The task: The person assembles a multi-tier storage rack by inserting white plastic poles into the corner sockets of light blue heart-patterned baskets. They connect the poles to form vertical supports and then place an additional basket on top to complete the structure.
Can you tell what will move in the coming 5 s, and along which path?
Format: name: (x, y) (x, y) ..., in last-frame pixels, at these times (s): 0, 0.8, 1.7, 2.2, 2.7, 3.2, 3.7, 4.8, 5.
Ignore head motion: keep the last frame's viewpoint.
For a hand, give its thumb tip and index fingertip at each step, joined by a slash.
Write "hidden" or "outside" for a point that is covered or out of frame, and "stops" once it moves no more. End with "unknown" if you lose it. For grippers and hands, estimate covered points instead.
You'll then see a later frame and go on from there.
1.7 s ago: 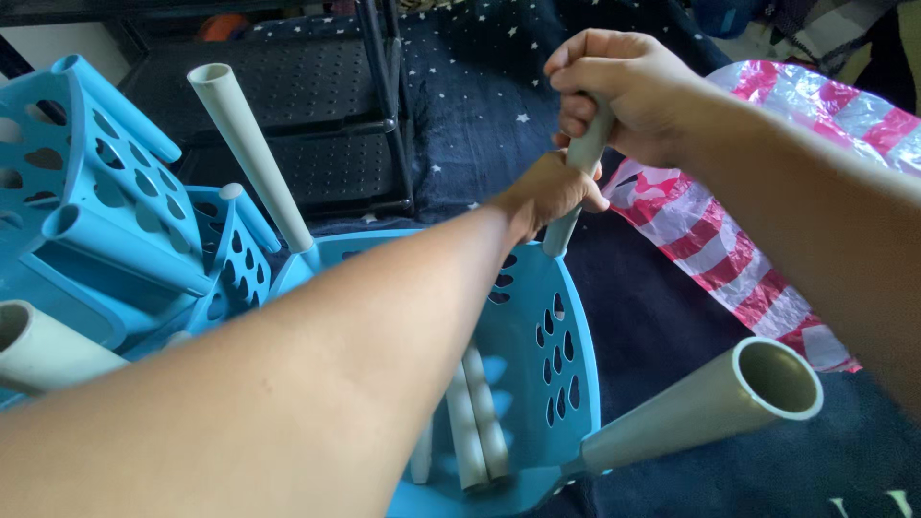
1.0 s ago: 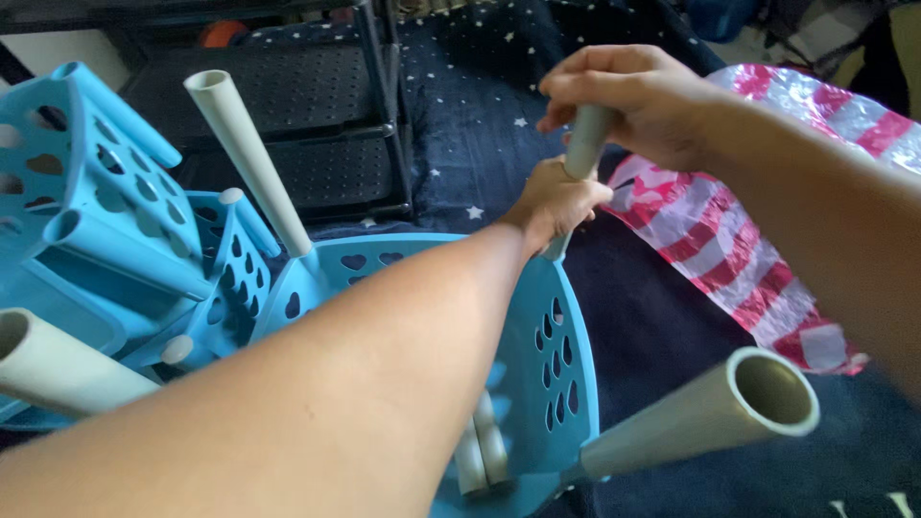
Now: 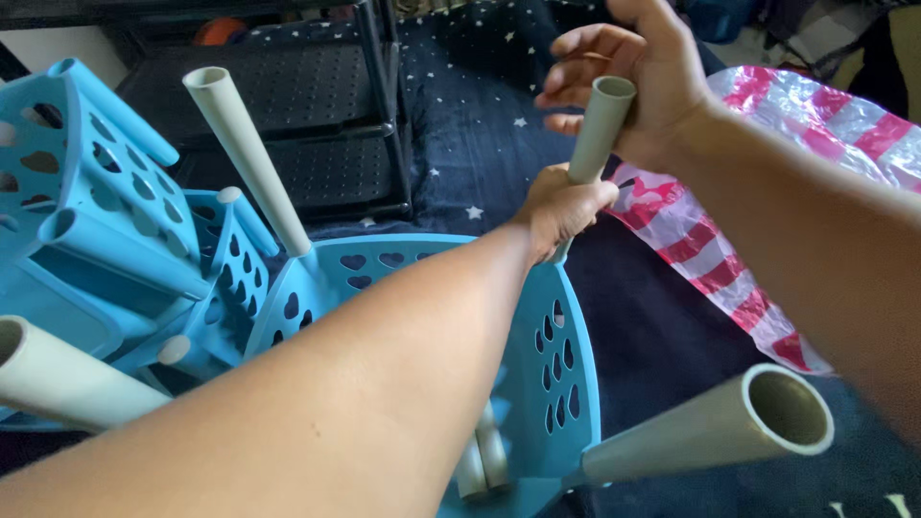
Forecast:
white plastic pole: (586, 167) (582, 168) (585, 176) (586, 178) (585, 168) (588, 180) (575, 174) (574, 108) (574, 108)
left hand: (613, 192)/(604, 194) (614, 171)/(604, 174) (623, 185)/(595, 190) (616, 225)/(595, 216) (611, 184)/(571, 167) (608, 206)/(603, 194) (588, 206)/(583, 183) (269, 120)/(272, 101) (308, 146)/(268, 115)
right hand: (615, 3)/(572, 56) (584, 34)/(586, 63) (600, 81)/(585, 87) (560, 74)/(543, 91) (593, 59)/(580, 71) (583, 77)/(558, 81) (590, 34)/(582, 69) (212, 73)/(211, 13) (219, 87)/(208, 48)

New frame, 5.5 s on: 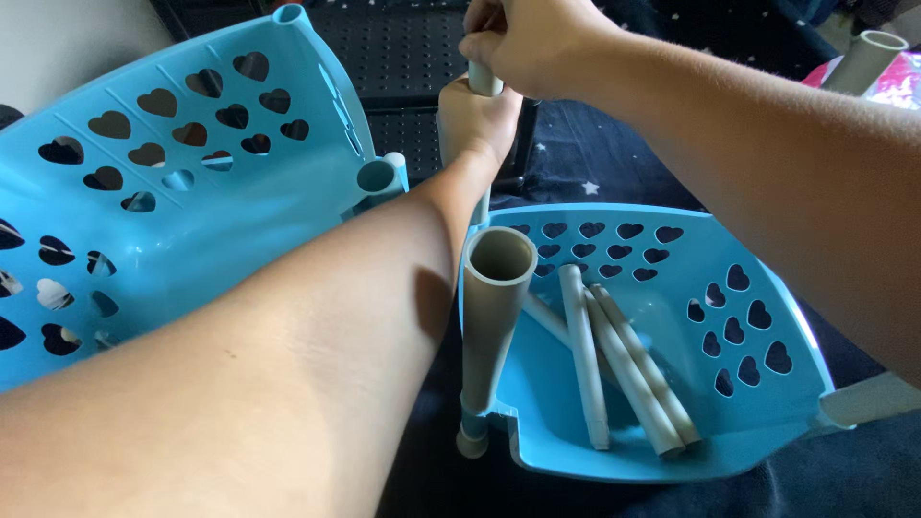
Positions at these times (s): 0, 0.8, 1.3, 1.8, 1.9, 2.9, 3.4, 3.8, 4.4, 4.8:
left hand: (524, 69)/(511, 96) (533, 130)/(517, 131) (515, 136)/(476, 124) (501, 159)/(470, 117) (502, 159)/(461, 115) (511, 111)/(450, 94) (502, 115)/(467, 96) (512, 119)/(484, 102) (498, 139)/(464, 107) (488, 109)/(497, 114)
right hand: (464, 46)/(472, 33) (476, 81)/(452, 43) (453, 86)/(454, 61) (478, 81)/(466, 50) (470, 77)/(460, 51) (469, 69)/(454, 58) (457, 75)/(454, 47) (475, 74)/(472, 47) (455, 72)/(496, 66) (493, 85)/(444, 13)

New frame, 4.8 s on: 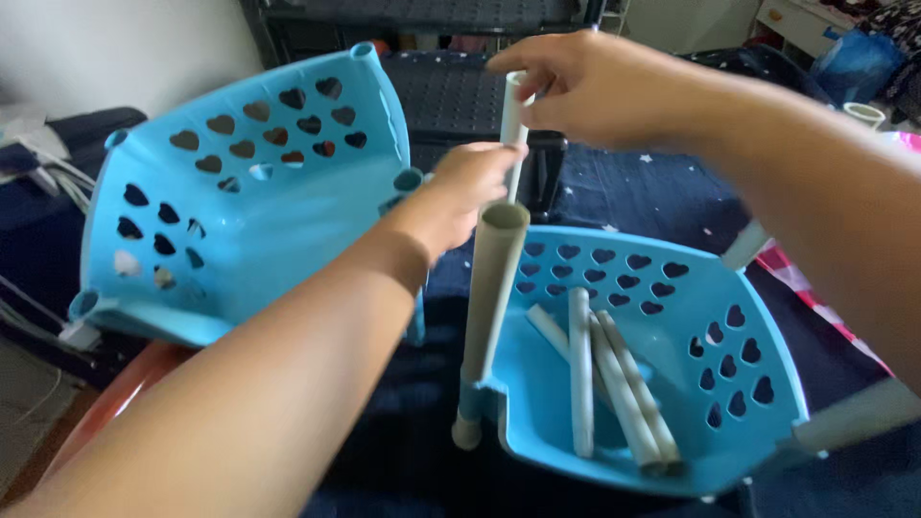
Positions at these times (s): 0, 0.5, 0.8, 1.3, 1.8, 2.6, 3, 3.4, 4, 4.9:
white plastic pole: (512, 151) (532, 181) stops
white plastic pole: (489, 292) (507, 298) (485, 306) (479, 326) (491, 334) (488, 333) (485, 316) (488, 324) (480, 324) (472, 325)
left hand: (528, 140)/(536, 147) (575, 285)/(505, 249) (528, 259)/(510, 267) (536, 288)/(522, 291) (528, 324)/(486, 307) (515, 327)/(501, 290) (534, 285)/(495, 256) (536, 317)/(518, 315) (546, 280)/(527, 277) (549, 285)/(533, 271)
right hand: (532, 117)/(504, 64) (517, 237)/(487, 203) (483, 262)/(476, 234) (488, 279)/(466, 242) (490, 284)/(479, 248) (484, 281)/(491, 231) (468, 274)/(494, 236) (468, 297)/(484, 255) (467, 311)/(472, 270) (481, 301)/(480, 269)

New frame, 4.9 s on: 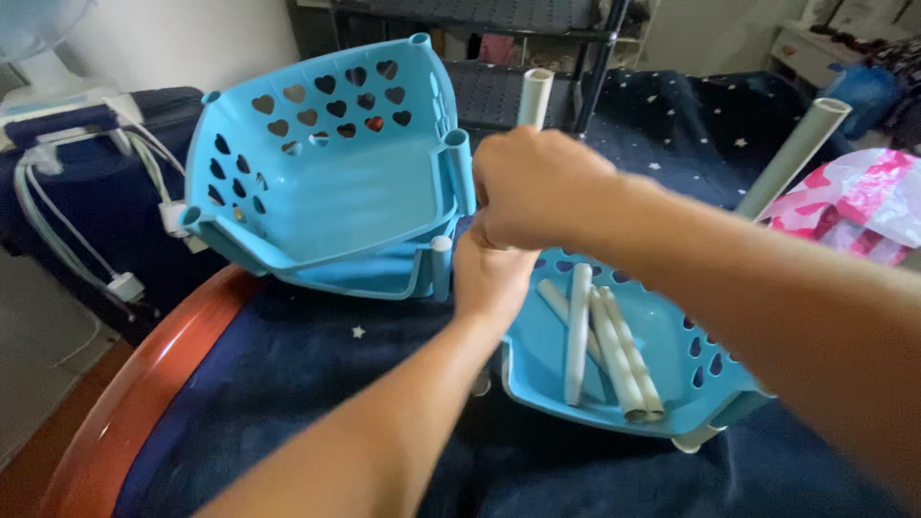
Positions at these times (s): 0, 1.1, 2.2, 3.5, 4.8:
white plastic pole: (804, 382) (804, 382) (885, 318) (856, 350) (856, 350)
light blue heart-patterned basket: (324, 158) (324, 158) (324, 158) (324, 158) (267, 110)
left hand: (552, 230)/(539, 221) (769, 320)/(721, 210) outside/(876, 297) (557, 289)/(541, 274) (155, 144)/(89, 125)
right hand: (497, 232)/(497, 210) outside/(894, 143) outside/(867, 249) (840, 310)/(811, 259) (520, 257)/(516, 231)

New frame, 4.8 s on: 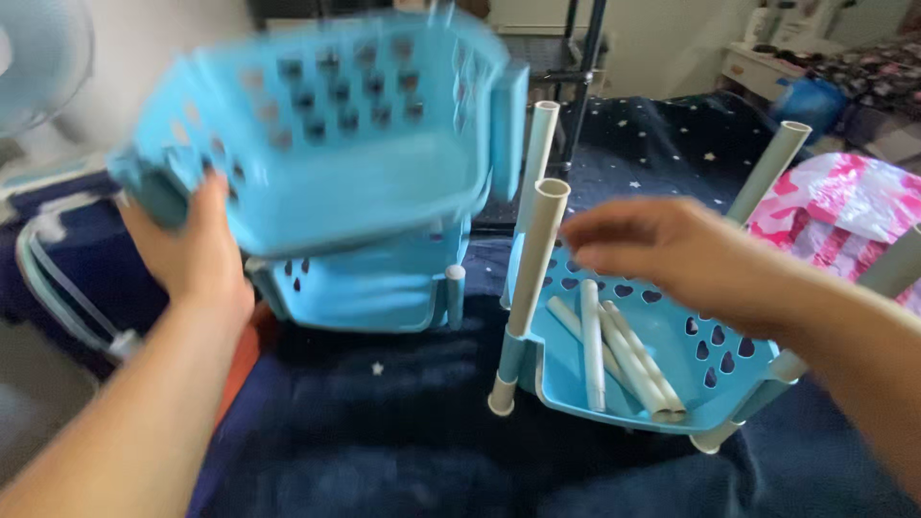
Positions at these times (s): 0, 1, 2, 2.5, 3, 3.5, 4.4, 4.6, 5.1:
light blue heart-patterned basket: (324, 137) (713, 71) (761, 33) (817, 37) (824, 22) (811, 47) (755, 104) (758, 102) (716, 100)
left hand: (218, 174)/(150, 160) outside outside outside outside (675, 9)/outside (598, 102)/(575, 68) (596, 104)/(572, 66) (650, 98)/(594, 42)
right hand: (585, 255)/(569, 234) outside outside outside outside outside outside outside outside

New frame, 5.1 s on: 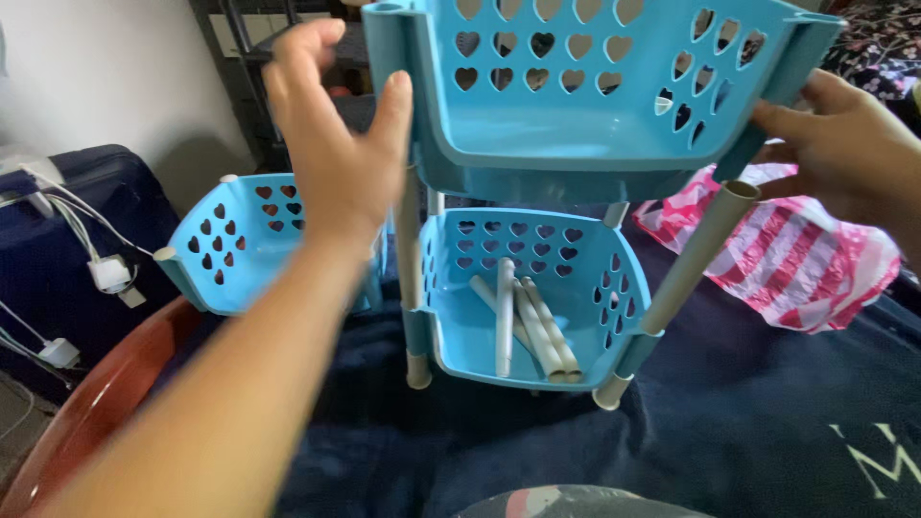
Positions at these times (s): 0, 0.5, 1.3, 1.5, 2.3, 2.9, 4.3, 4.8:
white plastic pole: (616, 214) (616, 214) hidden hidden hidden (615, 219) (698, 241) (697, 231)
white plastic pole: (409, 242) (409, 242) (409, 242) (409, 242) (409, 242) (406, 217) (406, 202) (406, 196)
white plastic pole: (696, 258) (702, 263) (702, 267) (700, 266) (729, 267) (678, 257) (579, 331) (557, 303)
light blue heart-patterned basket: (528, 298) (528, 298) (528, 298) (528, 298) (528, 298) (531, 287) (553, 332) (544, 327)
light blue heart-patterned basket: (583, 94) (557, 103) (577, 104) (576, 105) (570, 123) (562, 94) (591, 114) (595, 100)
left hand: (421, 86)/(362, 43) (768, 229)/(719, 201) (749, 222)/(716, 206) (739, 224)/(725, 217) (729, 192)/(703, 197) (406, 230)/(380, 206) (551, 293)/(501, 268) (603, 303)/(564, 279)
right hand: (747, 108)/(744, 104) (748, 105)/(747, 82) (751, 123)/(749, 97) (747, 126)/(746, 102) (737, 138)/(735, 116) (674, 237)/(676, 225) (728, 207)/(714, 211) (701, 185)/(689, 177)

